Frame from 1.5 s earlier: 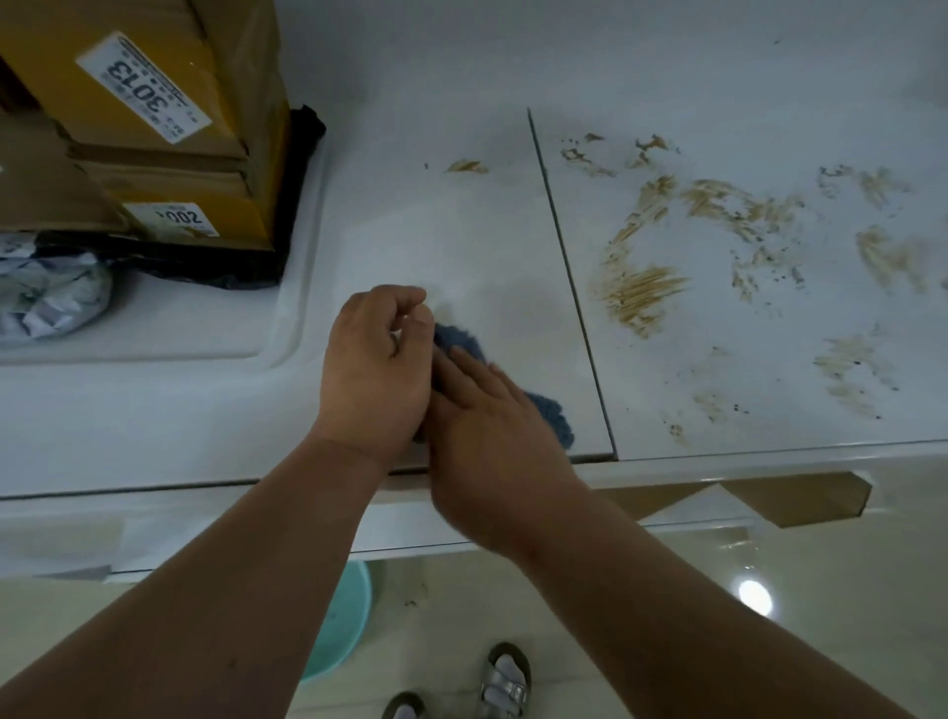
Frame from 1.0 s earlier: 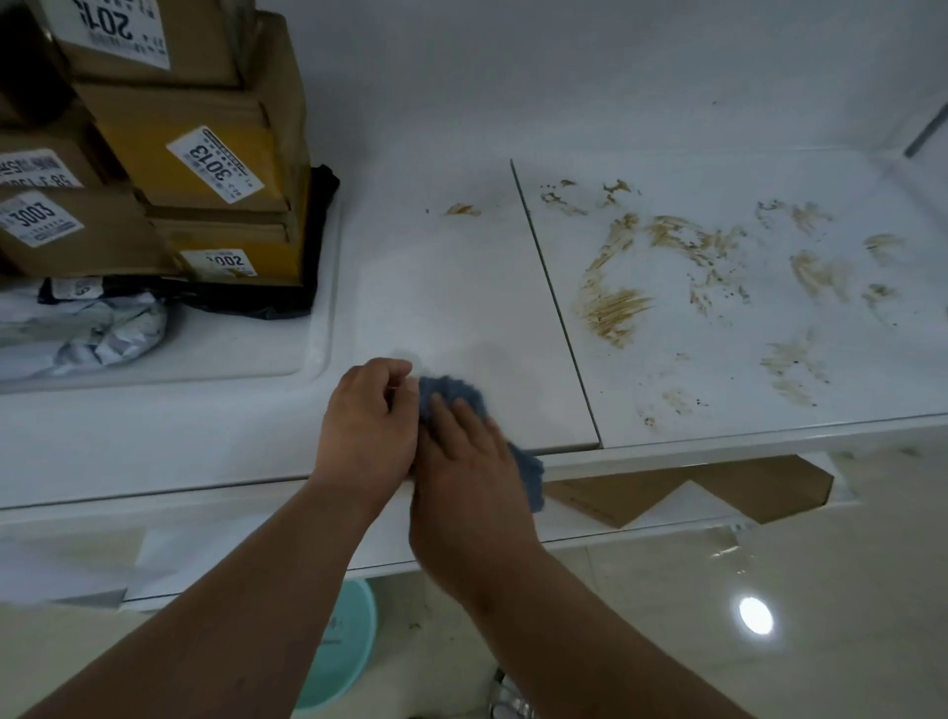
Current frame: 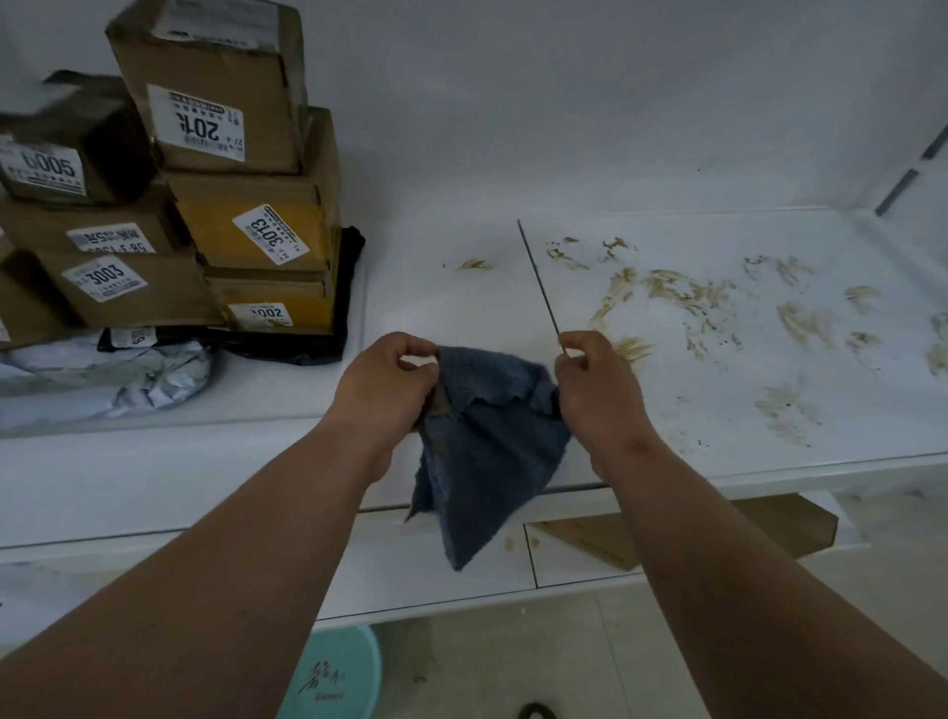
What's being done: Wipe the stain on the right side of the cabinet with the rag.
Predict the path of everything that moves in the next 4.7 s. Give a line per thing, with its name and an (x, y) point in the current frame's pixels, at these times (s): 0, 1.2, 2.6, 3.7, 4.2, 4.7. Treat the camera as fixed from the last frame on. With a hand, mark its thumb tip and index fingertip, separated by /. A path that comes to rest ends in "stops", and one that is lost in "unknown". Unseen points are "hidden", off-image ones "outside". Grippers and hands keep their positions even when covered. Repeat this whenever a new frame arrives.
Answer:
blue rag: (486, 437) (473, 370) (469, 448) (441, 314) (453, 300) (464, 287)
left hand: (433, 360)/(439, 347) (370, 352)/(390, 330) (402, 398)/(424, 380) (401, 306)/(403, 301) (424, 267)/(423, 268) (436, 255)/(438, 256)
right hand: (567, 352)/(551, 337) (471, 375)/(468, 339) (439, 521)/(406, 459) (419, 365)/(393, 310) unknown

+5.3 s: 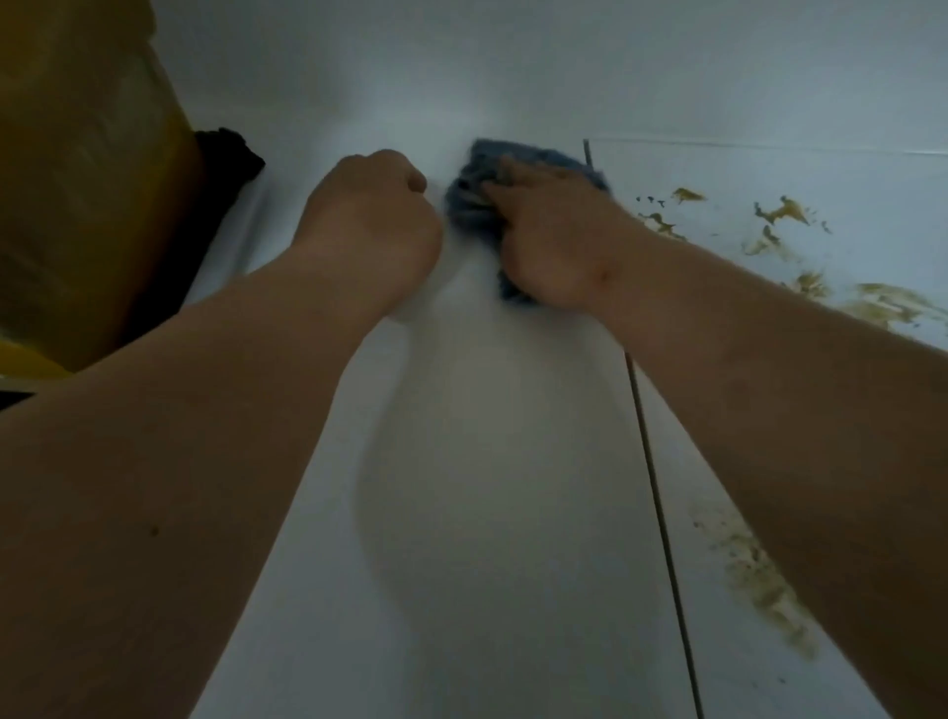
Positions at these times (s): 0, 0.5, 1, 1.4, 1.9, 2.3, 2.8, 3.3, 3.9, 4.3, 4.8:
blue rag: (511, 200) (524, 176) (474, 166) (407, 164) (530, 155) (473, 202) (376, 284) (372, 337) (341, 627) outside outside
left hand: (398, 195)/(414, 166) (410, 174)/(412, 142) (402, 160)/(409, 154) (342, 122)/(353, 120) (351, 112)/(356, 146) (314, 115)/(330, 142) (276, 168)/(324, 211) (242, 283)/(266, 306) (216, 548)/(302, 502) outside/(358, 698) outside
right hand: (498, 252)/(480, 180) (512, 223)/(496, 160) (445, 192)/(426, 155) (332, 231)/(325, 171) (505, 185)/(505, 136) unknown

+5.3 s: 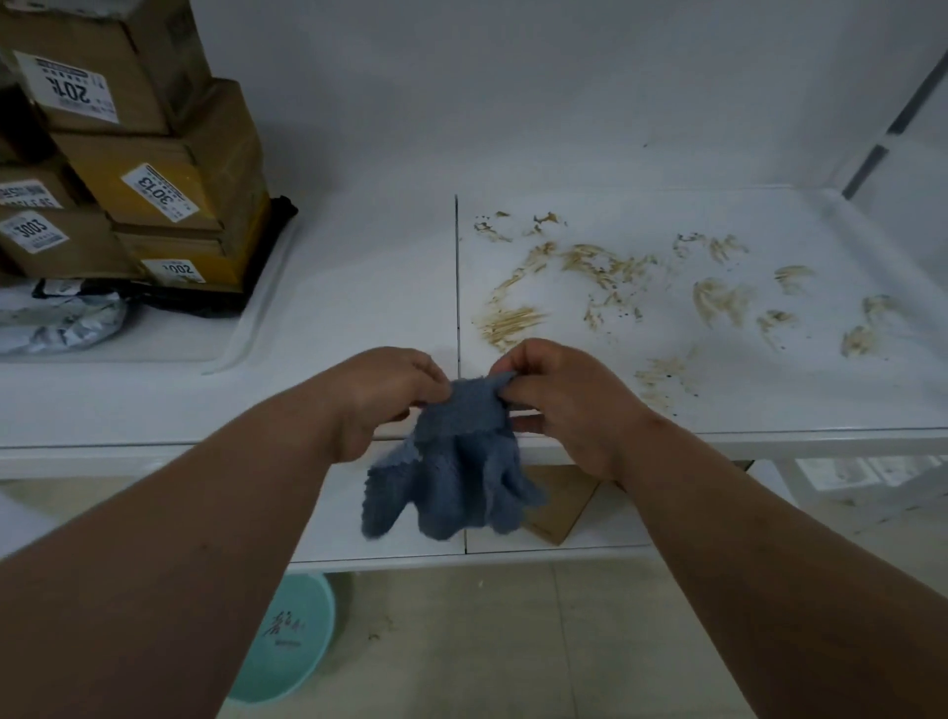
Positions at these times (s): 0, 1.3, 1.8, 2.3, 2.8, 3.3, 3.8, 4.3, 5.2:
blue rag: (452, 460) (486, 432) (521, 397) (556, 394) (547, 376) (535, 381) (500, 367) (511, 351) (496, 349)
left hand: (447, 396)/(451, 399) (439, 343)/(448, 361) (452, 361)/(463, 362) (447, 360)/(457, 357) (434, 363)/(448, 355) (428, 366)/(446, 361) (426, 353)/(439, 341) (433, 326)/(444, 318) (430, 324)/(436, 312)
right hand: (504, 399)/(494, 395) (502, 432)/(489, 431) (523, 439)/(531, 396) (547, 413)/(542, 380) (537, 382)/(522, 360) (518, 385)/(514, 367) (482, 358)/(475, 343) (496, 342)/(495, 325) (473, 350)/(475, 311)

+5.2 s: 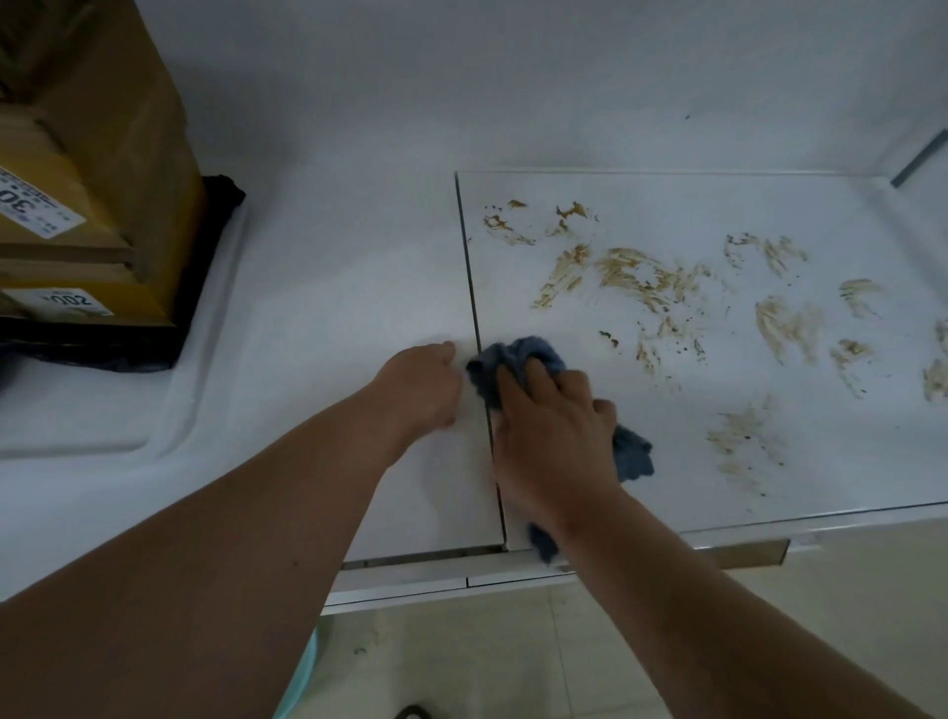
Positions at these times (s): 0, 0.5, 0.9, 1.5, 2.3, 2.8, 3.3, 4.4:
blue rag: (536, 408) (525, 410) (513, 369) (511, 468) (627, 626) (660, 613) (603, 505) (570, 472)
left hand: (446, 372)/(448, 347) (444, 384)/(449, 351) (445, 375)/(442, 336) (424, 401)/(423, 357) (520, 487)/(528, 491) (664, 629)/(643, 543) (525, 476)/(521, 405) (481, 447)/(492, 408)
right hand: (507, 410)/(505, 353) (488, 401)/(480, 374) (474, 351)/(471, 329) (472, 489)/(454, 482) (645, 526)/(641, 550) (696, 494)/(705, 526) (679, 500)/(640, 414) (556, 519)/(552, 492)

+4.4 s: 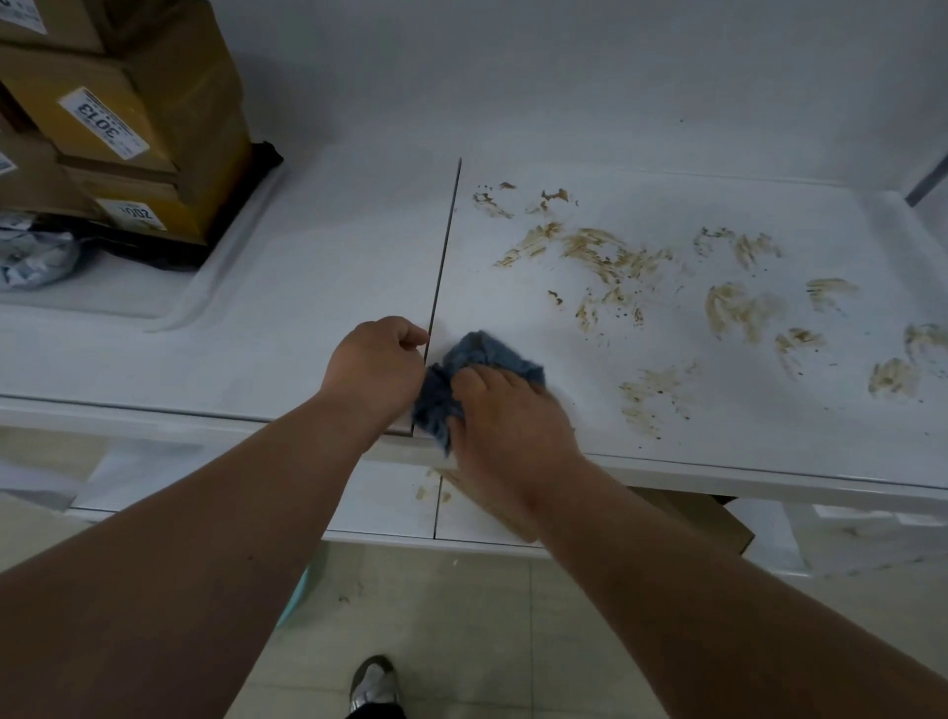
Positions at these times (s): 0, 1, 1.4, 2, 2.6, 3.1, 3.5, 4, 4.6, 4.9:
blue rag: (474, 383) (458, 275) (476, 239) (457, 232) (457, 211) (434, 206) (486, 190) (516, 184) (538, 174) (511, 169)
left hand: (400, 346)/(421, 324) (399, 266)/(415, 243) (412, 247)/(426, 231) (423, 224)/(436, 212) (414, 191)/(430, 177) (397, 174)/(411, 159) (440, 168)/(449, 159) (463, 171)/(470, 163) (474, 167)/(479, 158) (488, 160)/(496, 158)
right hand: (454, 417)/(459, 398) (437, 300)/(434, 286) (455, 258)/(455, 264) (422, 240)/(422, 232) (431, 217)/(429, 213) (412, 221)/(412, 223) (451, 209)/(452, 208) (492, 203)/(494, 187) (511, 188)/(516, 180) (485, 189)/(479, 171)

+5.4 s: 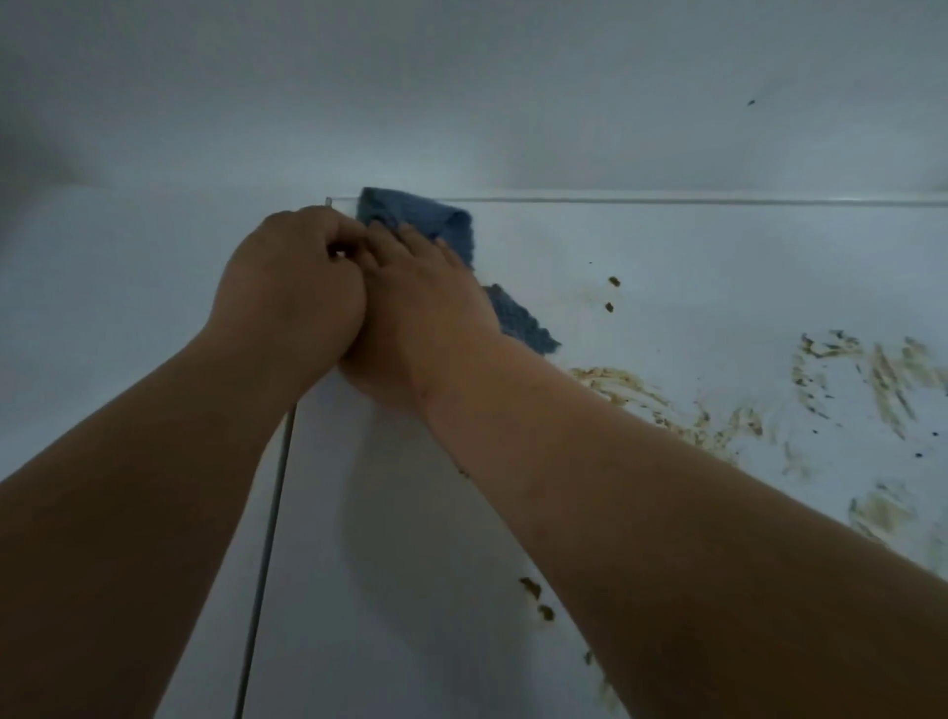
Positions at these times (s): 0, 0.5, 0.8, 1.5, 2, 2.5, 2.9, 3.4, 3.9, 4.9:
blue rag: (430, 252) (615, 224) (499, 247) (538, 239) (510, 240) (527, 260) (490, 384) (447, 528) (430, 591) outside
left hand: (341, 253)/(372, 223) (423, 275)/(431, 238) (430, 275)/(438, 252) (468, 257)/(481, 230) (410, 273)/(426, 238) (397, 310)/(418, 279) (360, 364)/(383, 333) (331, 472)/(365, 426) (342, 604)/(384, 533) outside/(393, 647)
right hand: (331, 307)/(339, 232) (571, 252)/(583, 217) (448, 285)/(444, 242) (504, 269)/(484, 256) (475, 277)/(466, 255) (529, 284)/(514, 258) (502, 410)/(483, 401) (427, 554)/(381, 526) (383, 663)/(350, 540) outside

